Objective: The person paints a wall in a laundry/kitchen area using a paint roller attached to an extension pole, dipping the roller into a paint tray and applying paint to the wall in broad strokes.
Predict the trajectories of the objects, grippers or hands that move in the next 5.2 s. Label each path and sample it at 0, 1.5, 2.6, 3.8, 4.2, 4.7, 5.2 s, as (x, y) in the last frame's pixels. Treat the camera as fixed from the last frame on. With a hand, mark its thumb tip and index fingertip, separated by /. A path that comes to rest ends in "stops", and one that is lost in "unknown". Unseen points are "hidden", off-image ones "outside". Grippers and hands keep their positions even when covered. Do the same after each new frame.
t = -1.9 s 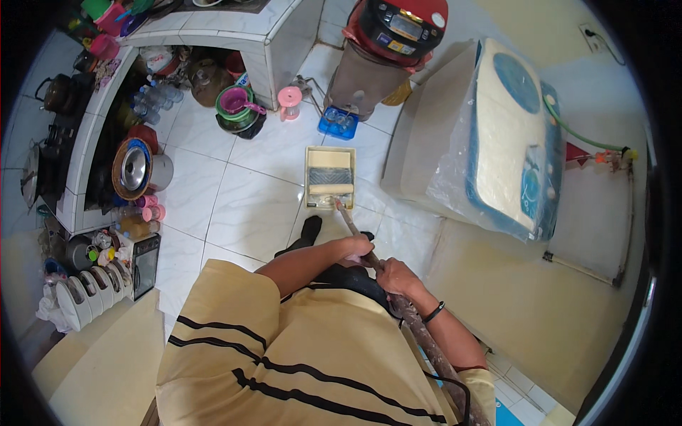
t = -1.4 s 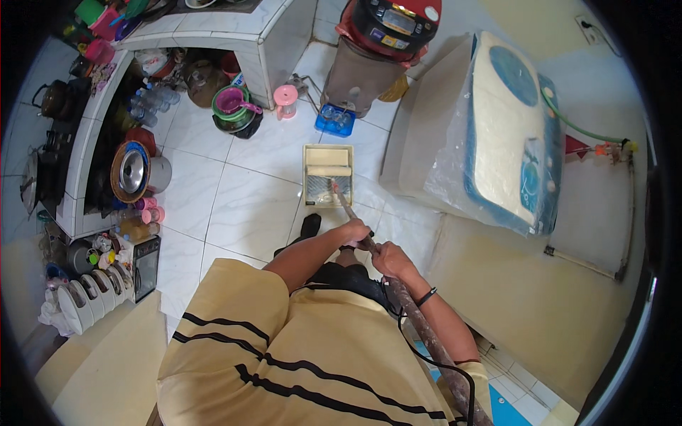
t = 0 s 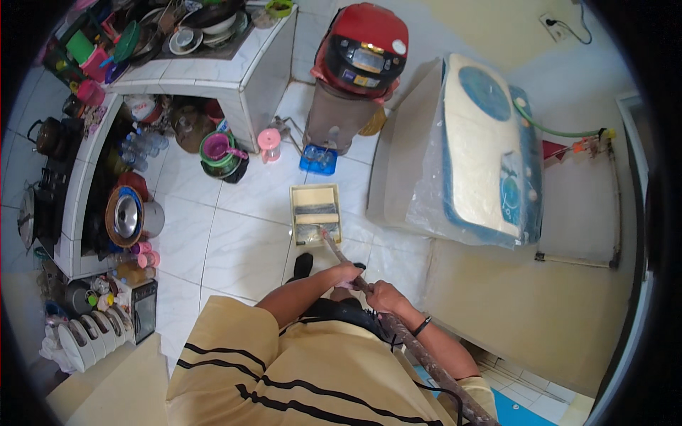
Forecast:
paint roller on a long wooden pole: (356, 279) (358, 247) (443, 98) (597, 70) (604, 76) (600, 63) (600, 60)
left hand: (364, 270)/(363, 278) (384, 262)/(378, 262) (471, 179)/(455, 154) (616, 85)/(590, 41) (557, 106)/(544, 73) (546, 115)/(537, 88) (542, 106)/(532, 80)
right hand: (368, 293)/(369, 295) (423, 344)/(416, 313) (455, 324)/(460, 311) (521, 189)/(513, 194) (553, 144)/(542, 149) (560, 112)/(550, 115) (561, 106)/(552, 109)

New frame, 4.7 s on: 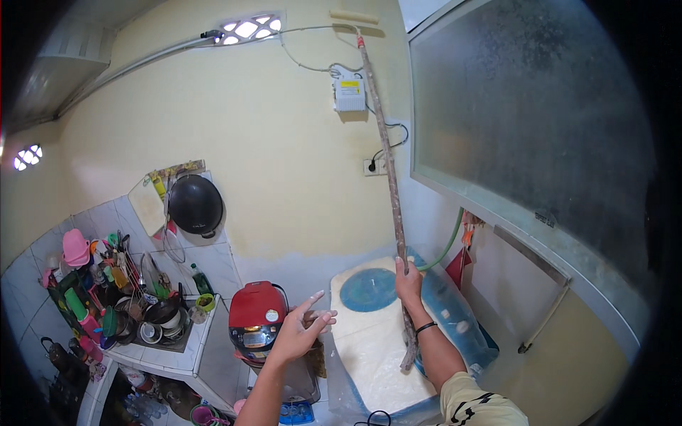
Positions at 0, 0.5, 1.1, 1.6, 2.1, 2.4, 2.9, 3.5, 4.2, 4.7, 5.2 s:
paint roller on a long wooden pole: (389, 163) (391, 157) (391, 139) (385, 112) (369, 78) (368, 82) (370, 120) (369, 153) (362, 157) (384, 149) (394, 160)
left hand: (329, 316)/(322, 295) (328, 309)/(320, 290) (320, 309)/(315, 291) (312, 308)/(305, 294) (286, 311)/(279, 296) (286, 316)/(279, 300) (296, 321)/(291, 302) (290, 334)/(287, 315) (259, 359)/(260, 337) (260, 355)/(261, 335) (291, 347)/(291, 328)
right hand: (398, 258)/(400, 267) (400, 248)/(402, 258) (401, 220)/(403, 233) (391, 184)/(392, 199) (369, 132)/(371, 151) (369, 139)/(369, 157) (371, 195)/(372, 213) (370, 242)/(370, 257) (368, 247)/(368, 266) (385, 241)/(383, 257) (399, 256)/(396, 270)

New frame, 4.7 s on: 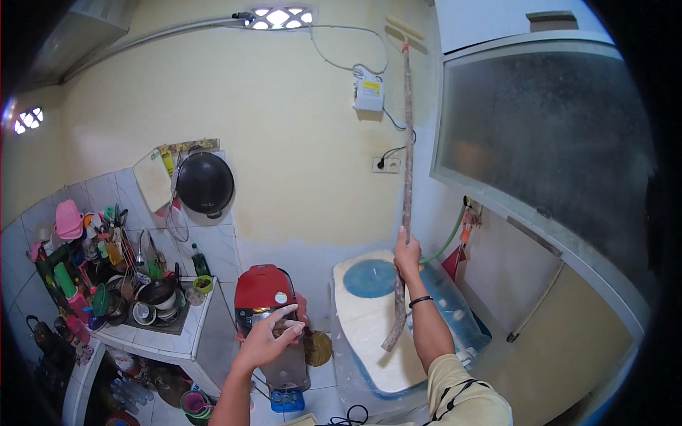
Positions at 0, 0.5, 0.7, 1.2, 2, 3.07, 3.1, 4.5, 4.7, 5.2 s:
paint roller on a long wooden pole: (409, 149) (415, 160) (415, 161) (399, 176) (214, 180) (80, 297) (80, 300) hidden hidden hidden
left hand: (298, 328)/(295, 309) (324, 320)/(320, 304) (329, 321)/(324, 304) (335, 286)/(329, 265) (235, 218)/(223, 208) (117, 358)/(122, 353) (120, 364)/(126, 361) unknown
right hand: (403, 229)/(398, 244) (413, 244)/(408, 256) (414, 253)/(409, 265) (404, 302)/(403, 313) (281, 386)/(285, 384) outside/(217, 425) outside/(210, 425) outside outside outside

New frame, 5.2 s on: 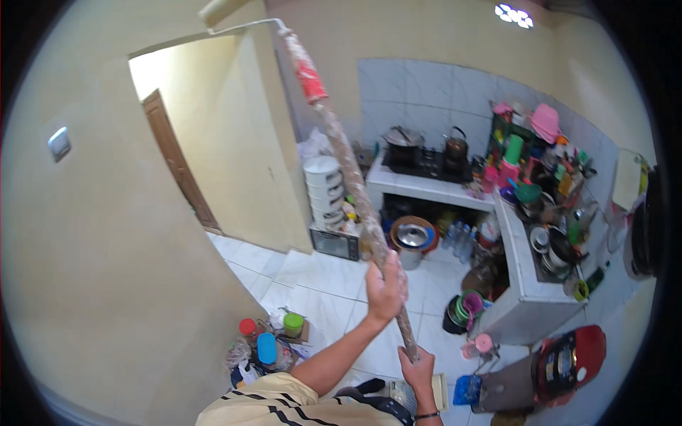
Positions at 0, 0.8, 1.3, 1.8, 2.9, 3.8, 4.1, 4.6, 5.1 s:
paint roller on a long wooden pole: (362, 202) (287, 193) (214, 202) (156, 231) (152, 260) (135, 366) (136, 380) (142, 362) (94, 296)
left hand: (391, 255)/(396, 265) (324, 247)/(331, 260) (241, 242)/(250, 248) (186, 263)/(194, 268) (190, 296)/(191, 299) (156, 384)/(173, 387) (167, 403)/(184, 403) (153, 378)/(178, 382) (103, 309)/(134, 304)
right hand: (401, 349)/(407, 356) (366, 339)/(371, 342) (309, 323)/(318, 328) (261, 330)/(267, 332) (239, 350)/(240, 347) (168, 363)/(157, 353) (136, 388)/(126, 381) (153, 370)/(149, 364) (225, 312)/(211, 321)

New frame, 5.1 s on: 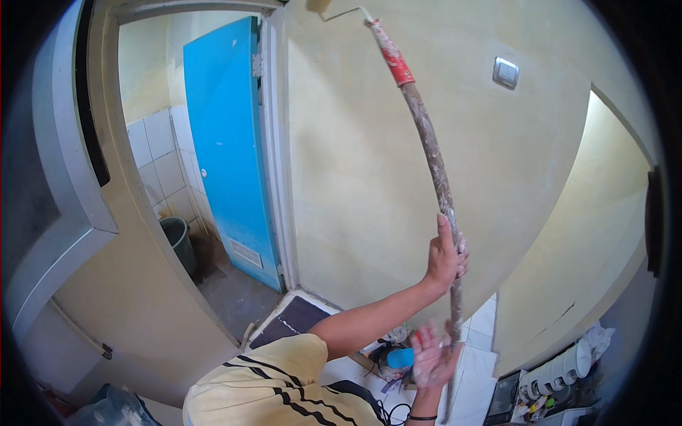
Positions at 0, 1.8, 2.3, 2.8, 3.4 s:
paint roller on a long wooden pole: (445, 200) (315, 186) (298, 196) (290, 137) (286, 135)
left hand: (439, 217)/(456, 252) (340, 175)/(338, 182) (314, 117)/(317, 124) (302, 97)/(303, 110) (296, 111)/(296, 124)
right hand: (460, 340)/(446, 325) (324, 108)/(332, 125) unknown

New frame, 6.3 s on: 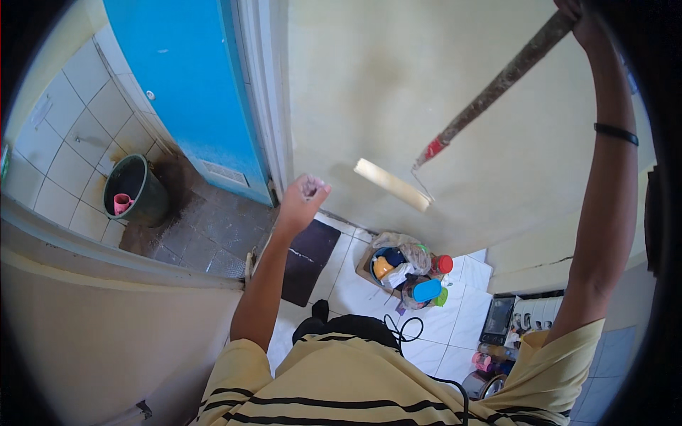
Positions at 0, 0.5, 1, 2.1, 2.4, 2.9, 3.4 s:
paint roller on a long wooden pole: hidden hidden (415, 31) (451, 201) (459, 237) (437, 280) (463, 318)
left hand: (327, 188)/(321, 189) (301, 259)/(296, 261) (296, 269)/(293, 271) (313, 278)/(308, 280) (350, 275)/(342, 265) (405, 291)/(403, 265) (426, 318)/(427, 306)

